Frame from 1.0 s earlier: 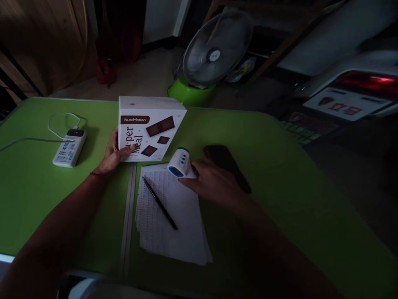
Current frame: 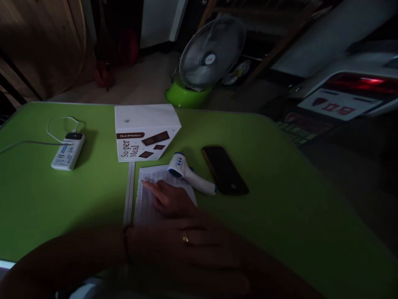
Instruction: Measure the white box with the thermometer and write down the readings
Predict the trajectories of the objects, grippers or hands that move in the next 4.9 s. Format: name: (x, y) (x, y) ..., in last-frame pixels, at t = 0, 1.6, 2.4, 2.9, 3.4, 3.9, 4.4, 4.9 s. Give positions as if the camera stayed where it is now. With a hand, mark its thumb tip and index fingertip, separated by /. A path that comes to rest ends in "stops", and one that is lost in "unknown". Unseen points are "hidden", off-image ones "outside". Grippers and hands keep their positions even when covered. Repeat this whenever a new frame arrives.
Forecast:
black pen: (155, 199) (195, 181) (192, 184) stops
left hand: (213, 294)/(236, 283) (213, 285)/(211, 281) unknown
right hand: (153, 195)/(143, 188) (168, 174)/(168, 177) (164, 176)/(165, 179) stops

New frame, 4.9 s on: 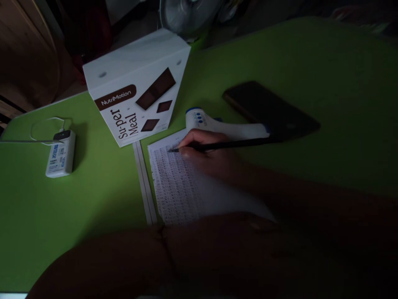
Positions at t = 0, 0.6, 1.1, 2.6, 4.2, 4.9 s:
left hand: (293, 277)/(295, 271) (294, 277)/(292, 271) (295, 276)/(292, 274) (293, 279)/(292, 276) (293, 277)/(281, 266) (292, 273)/(283, 270)

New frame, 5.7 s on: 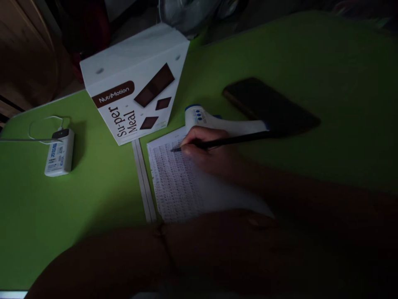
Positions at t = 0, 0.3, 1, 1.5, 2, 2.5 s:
left hand: (288, 271)/(287, 269) (284, 270)/(280, 268) (290, 278)/(281, 271) (286, 273)/(282, 270) (291, 277)/(272, 269) unknown

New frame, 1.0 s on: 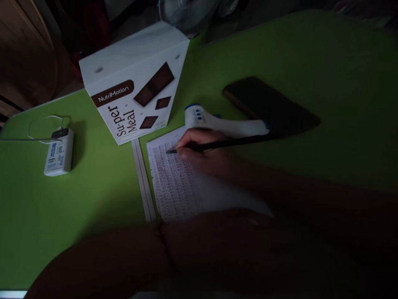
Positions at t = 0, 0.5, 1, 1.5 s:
left hand: (289, 277)/(281, 270) (286, 273)/(281, 269) (291, 276)/(272, 269) unknown

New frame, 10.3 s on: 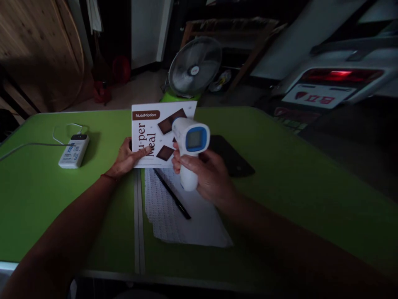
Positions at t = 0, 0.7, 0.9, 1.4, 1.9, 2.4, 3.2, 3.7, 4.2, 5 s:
white Super Meal box: (160, 135) (162, 135) (162, 135) (162, 135) (161, 134) (161, 135) (152, 127) (155, 129) stops
white and blue infrared thermometer: (190, 151) (178, 156) (175, 156) (172, 158) (173, 158) (171, 159) (190, 167) (191, 163) stops
black pen: (172, 194) (172, 194) (172, 194) (172, 194) (172, 194) (172, 194) (172, 194) hidden hidden (188, 169)
left hand: (152, 148)/(141, 141) (153, 150)/(143, 141) (153, 151)/(143, 140) (153, 151)/(143, 141) (153, 150)/(143, 140) (152, 150)/(143, 139) (141, 144)/(134, 133) (218, 207)/(224, 199) (212, 249)/(219, 239) (209, 236)/(213, 240)
right hand: (175, 157)/(178, 158) (167, 156)/(163, 157) (165, 157)/(164, 161) (160, 160)/(163, 164) (160, 160)/(164, 165) (160, 161)/(158, 159) (178, 173)/(193, 173) unknown

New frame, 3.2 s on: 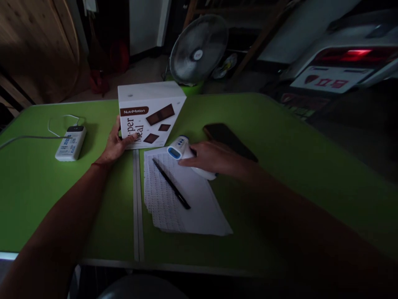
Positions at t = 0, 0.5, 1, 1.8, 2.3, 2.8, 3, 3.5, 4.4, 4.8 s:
black pen: (171, 184) hidden hidden (187, 158) stops
left hand: (139, 134)/(131, 123) (218, 196)/(224, 187) (209, 236)/(217, 227) (207, 224)/(211, 227) stops

